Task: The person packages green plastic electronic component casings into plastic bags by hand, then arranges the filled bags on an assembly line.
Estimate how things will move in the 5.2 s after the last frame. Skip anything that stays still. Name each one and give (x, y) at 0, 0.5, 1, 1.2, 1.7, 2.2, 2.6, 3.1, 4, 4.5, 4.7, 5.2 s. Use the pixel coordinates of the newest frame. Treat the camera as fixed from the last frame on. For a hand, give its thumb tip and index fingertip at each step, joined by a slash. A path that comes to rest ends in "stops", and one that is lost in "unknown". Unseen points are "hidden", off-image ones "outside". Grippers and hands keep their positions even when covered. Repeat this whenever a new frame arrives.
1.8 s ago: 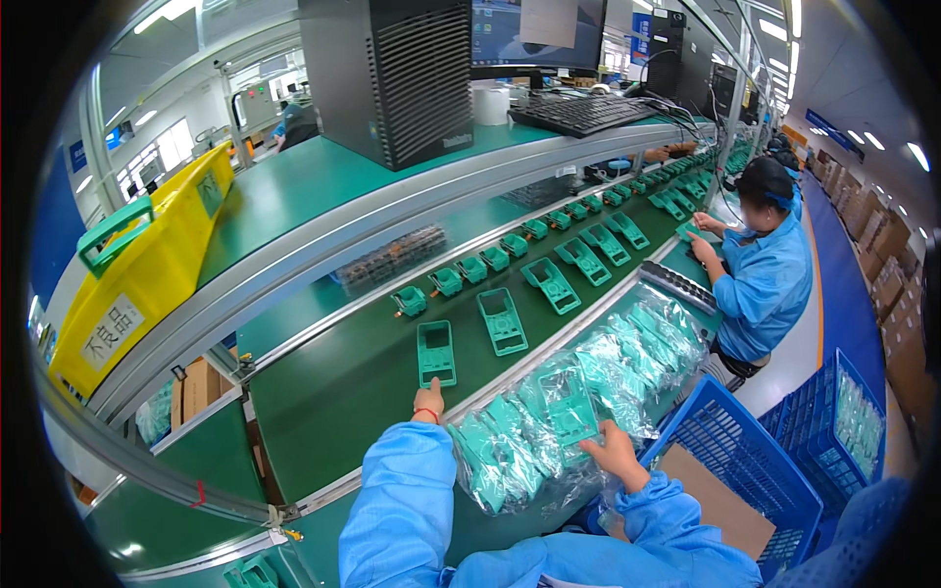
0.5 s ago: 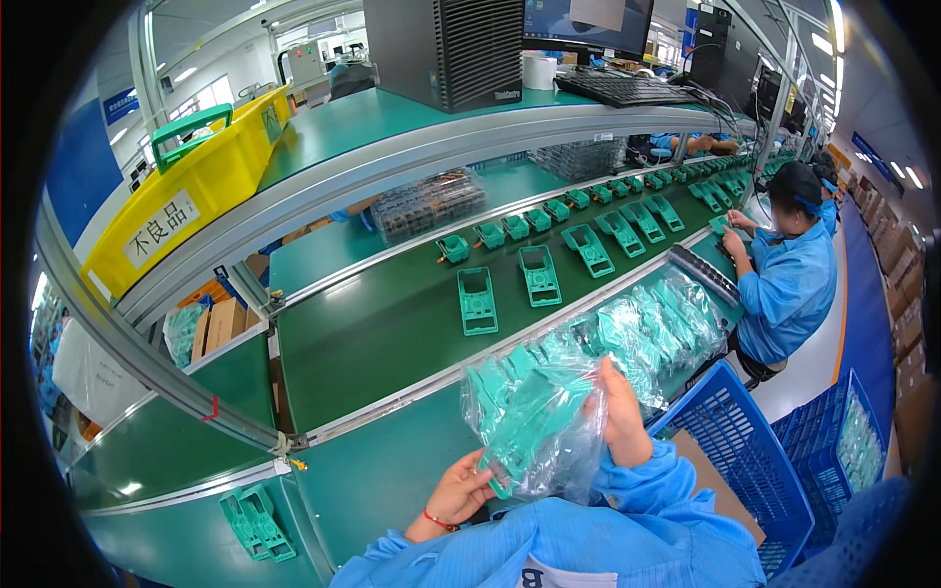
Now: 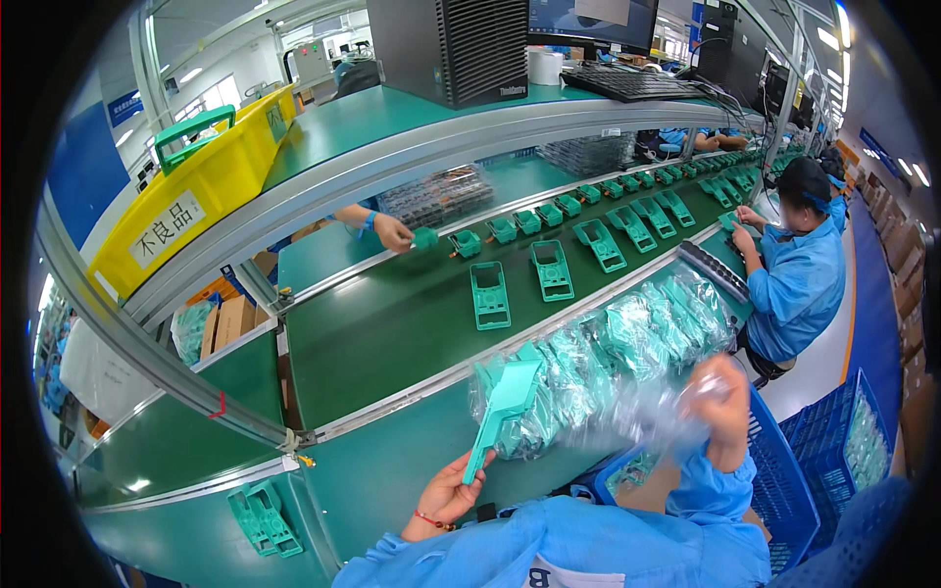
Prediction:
green plastic casing: (503, 409) (499, 434) (487, 425) (433, 379) (434, 320) (438, 306) stops
green plastic casing: hidden hidden hidden (576, 368) (576, 368) (577, 380) (507, 429) (449, 408) (480, 433) (458, 421) (387, 365) (388, 338)
bunch of clear plastic bags: (647, 416) (553, 481) (552, 478) (587, 467) (590, 460) (593, 461) (582, 470) (626, 414) (523, 483) (515, 478) (568, 467) (559, 463)
left hand: (465, 468)/(482, 448) (459, 472)/(453, 442) (427, 457)/(425, 439) (413, 432)/(404, 408) (431, 350)/(420, 337) (466, 359)/(461, 344) (456, 412)/(460, 403) (418, 444)/(408, 445) (463, 495)/(444, 441) (441, 460)/(407, 419) (402, 412)/(365, 384) (399, 375)/(376, 354)
right hand: (692, 404)/(695, 385) (527, 452)/(516, 434) (539, 448)/(529, 419) (582, 438)/(593, 407) (583, 410)/(603, 393) (616, 414)/(613, 410) (575, 435)/(564, 417) (664, 404)/(674, 399) (502, 460)/(495, 437) (524, 458)/(522, 426) (573, 451)/(598, 415) (570, 417)/(578, 409)

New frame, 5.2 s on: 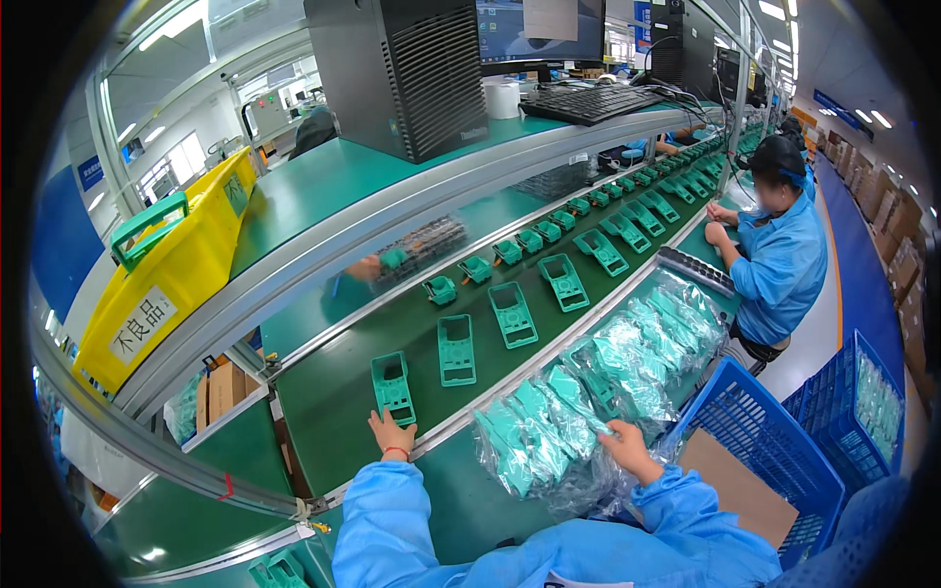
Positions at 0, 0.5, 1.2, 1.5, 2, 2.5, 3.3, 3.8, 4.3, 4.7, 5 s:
green plastic casing: (393, 388) (412, 383) stops
green plastic casing: (576, 403) (528, 457) (551, 476) (538, 486) (487, 464) (496, 484) (365, 414) (381, 409) stops
bunch of clear plastic bags: (595, 485) (589, 508) (606, 501) (600, 486) (652, 405) (559, 518) (579, 497) (587, 505) (574, 513) (583, 515) (591, 522)
left hand: (412, 425)/(383, 407) (471, 456)/(477, 431) (540, 533)/(540, 500) (496, 522)/(495, 493) (465, 517)/(480, 502) (469, 514)/(466, 497) (358, 436)/(353, 428) (388, 474)/(383, 468) (531, 579)/(533, 570) outside outside
right hand: (598, 439)/(604, 429) (597, 471)/(582, 462) (592, 431)/(586, 402) (606, 422)/(596, 425) (702, 393)/(712, 383) (533, 496)/(524, 470) (569, 465)/(577, 438) (586, 457)/(600, 432) (571, 467)/(586, 437) (581, 468)/(588, 438) (589, 471)/(593, 449)

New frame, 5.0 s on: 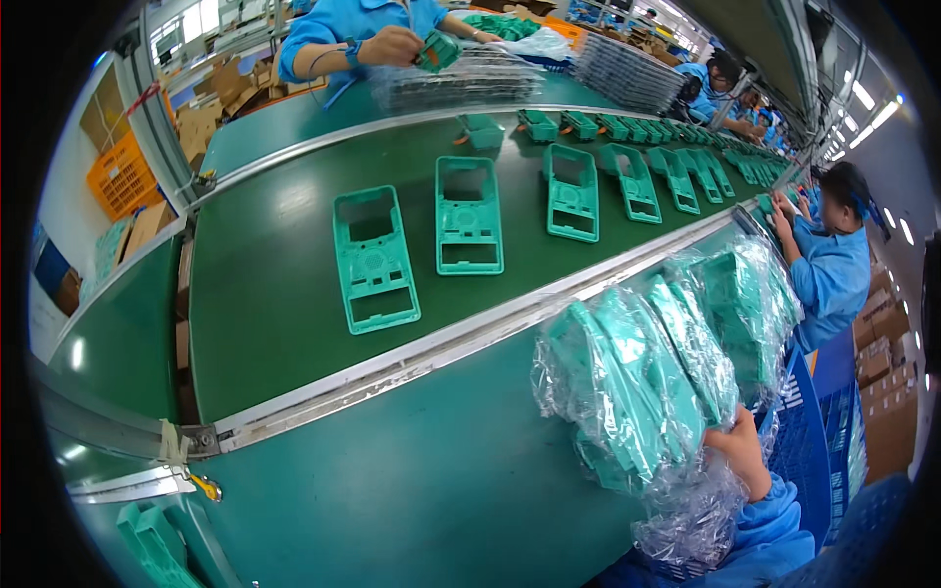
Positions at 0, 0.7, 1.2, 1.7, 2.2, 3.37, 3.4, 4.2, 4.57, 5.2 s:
green plastic casing: (588, 404) (588, 404) (588, 404) (587, 387) (576, 509) (483, 499) (485, 492) (527, 499) (445, 442) (332, 274)
bunch of clear plastic bags: (688, 514) (664, 489) (713, 518) (702, 468) (681, 532) (596, 584) (593, 578) (559, 583) (647, 585) (622, 511)
left hand: outside/(517, 586) (459, 573)/(464, 563) outside (504, 326)/(508, 283) (367, 443)/(376, 449) (397, 515)/(396, 512) (405, 518)/(403, 513) (490, 578)/(468, 491) (422, 501)/(356, 429) (349, 313)/(302, 276)
right hand: (698, 440)/(702, 409) (680, 419)/(696, 383) (726, 455)/(767, 403) (621, 503)/(634, 456) (676, 470)/(671, 460) (580, 542)/(548, 486) (565, 535)/(532, 468) (533, 539)/(510, 523) (648, 573)/(627, 518) (626, 462)/(653, 409)

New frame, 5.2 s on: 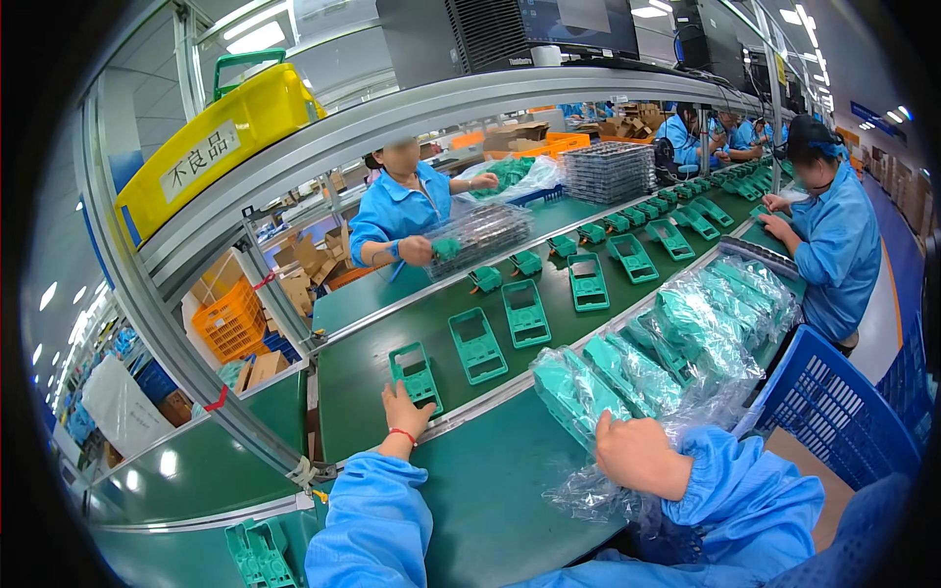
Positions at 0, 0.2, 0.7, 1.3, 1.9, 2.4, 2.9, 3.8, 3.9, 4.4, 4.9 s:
green plastic casing: (568, 397) (546, 432) (535, 462) (479, 475) (504, 514) (485, 519) (417, 508) (345, 404) (351, 394) (356, 407) (356, 407)
bunch of clear plastic bags: (606, 495) (594, 495) (590, 507) (569, 537) (688, 482) (632, 574) (509, 571) outside outside outside (546, 579)
left hand: (430, 403)/(399, 383) (463, 412)/(450, 374) (475, 482)/(479, 456) (491, 556)/(505, 538) (469, 537)/(464, 515) (433, 531)/(434, 520) (420, 560)/(396, 515) (371, 454)/(337, 424) (378, 435)/(343, 414) (401, 492)/(392, 458) outside
right hand: (597, 455)/(608, 414) (607, 463)/(600, 442) (607, 431)/(597, 405) (556, 508)/(530, 486) (753, 419)/(758, 379) (592, 564)/(562, 503) (457, 517)/(456, 517) (521, 539)/(539, 521) (516, 539)/(531, 524) (537, 528)/(547, 518) (543, 517)/(560, 510)

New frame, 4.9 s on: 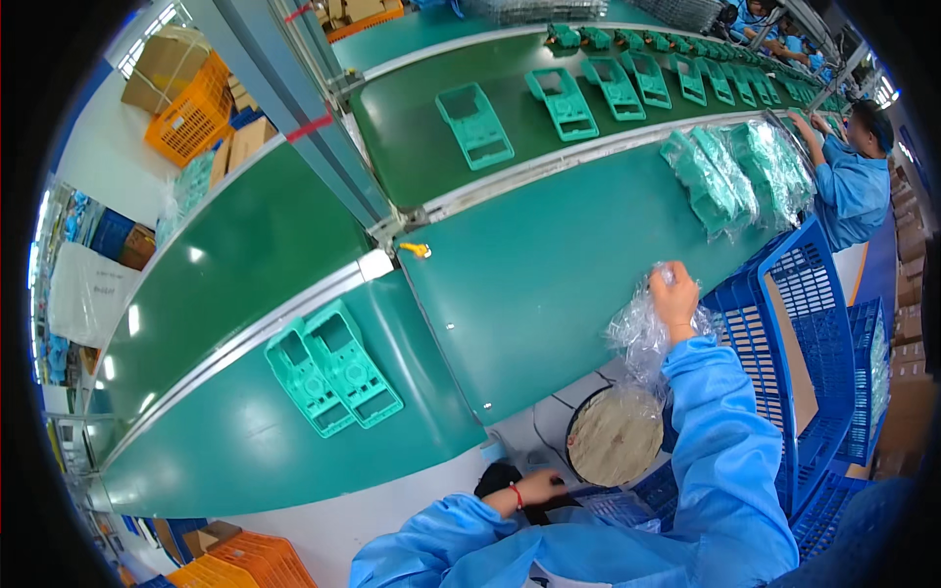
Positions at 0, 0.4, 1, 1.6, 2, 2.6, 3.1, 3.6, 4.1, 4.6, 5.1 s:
bunch of clear plastic bags: (650, 332) (635, 336) (650, 335) (647, 339) (645, 328) (667, 340) (679, 350) (632, 387) (635, 366) (633, 367) (648, 368)
round wooden-top stool: (615, 435) (603, 433) (629, 422) (595, 430) (520, 503) (419, 507) (358, 513) (369, 515) stops
round wooden-top stool: hidden hidden hidden (421, 440) (421, 440) (421, 440) (457, 436) (489, 431) (523, 424) (617, 435) (631, 443)
left hand: (568, 492)/(559, 482) (576, 457)/(564, 448) (608, 440)/(602, 435) (575, 461)/(566, 451) (506, 527)/(494, 517) (383, 510)/(376, 501) (342, 468)/(328, 464) (435, 414)/(422, 406) (534, 447)/(530, 440) (607, 467)/(610, 468) (611, 469)/(610, 453)
right hand: (655, 269)/(664, 265) (647, 268)/(656, 260) (655, 271)/(663, 263) (641, 271)/(646, 259) (640, 257)/(642, 244) (663, 255)/(674, 240) (678, 261)/(698, 244) (641, 293)/(654, 282) (620, 307)/(627, 293) (613, 318)/(619, 302) (626, 323)/(633, 311)

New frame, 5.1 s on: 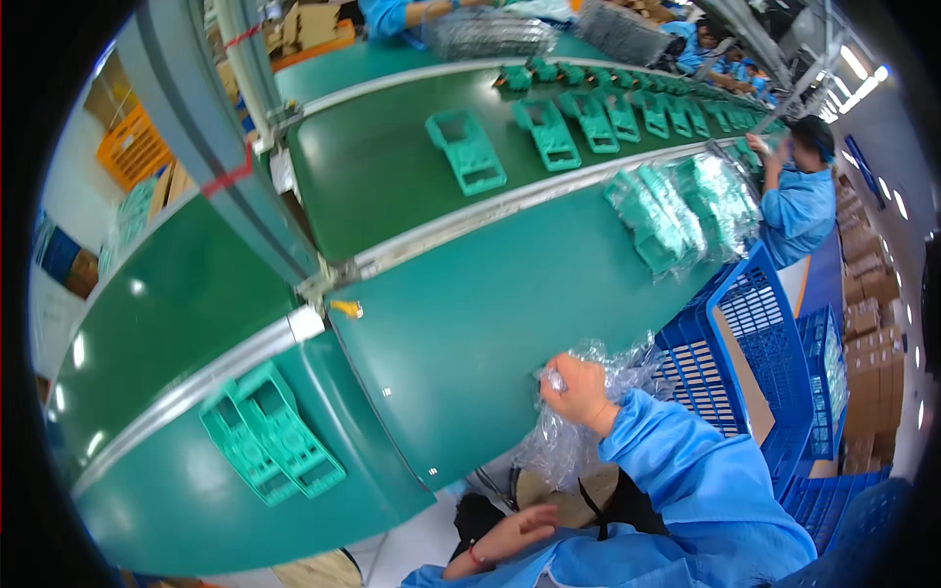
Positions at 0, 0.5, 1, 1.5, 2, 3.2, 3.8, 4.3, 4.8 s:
green plastic casing: (647, 220) (647, 220) (647, 220) (647, 220) (638, 224) (623, 286) (583, 248) (612, 271) (618, 266)
bunch of clear plastic bags: (573, 423) (584, 404) (604, 391) (684, 346) (668, 324) (703, 337) (689, 336) (656, 338) (667, 338)
left hand: (547, 523)/(545, 506) (496, 438)/(494, 425) (459, 425)/(456, 415) (588, 221)/(578, 192) (585, 194)/(583, 190) (568, 309)/(558, 293) (550, 287)/(544, 267) (582, 323)/(573, 292) (579, 318)/(564, 258)
right hand: (546, 380)/(553, 367) (537, 382)/(547, 366) (572, 382)/(571, 367) (666, 310)/(662, 289) (652, 273)/(665, 234) (690, 253)/(689, 252) (667, 297)/(652, 268) (639, 276)/(625, 268) (652, 293)/(637, 261)

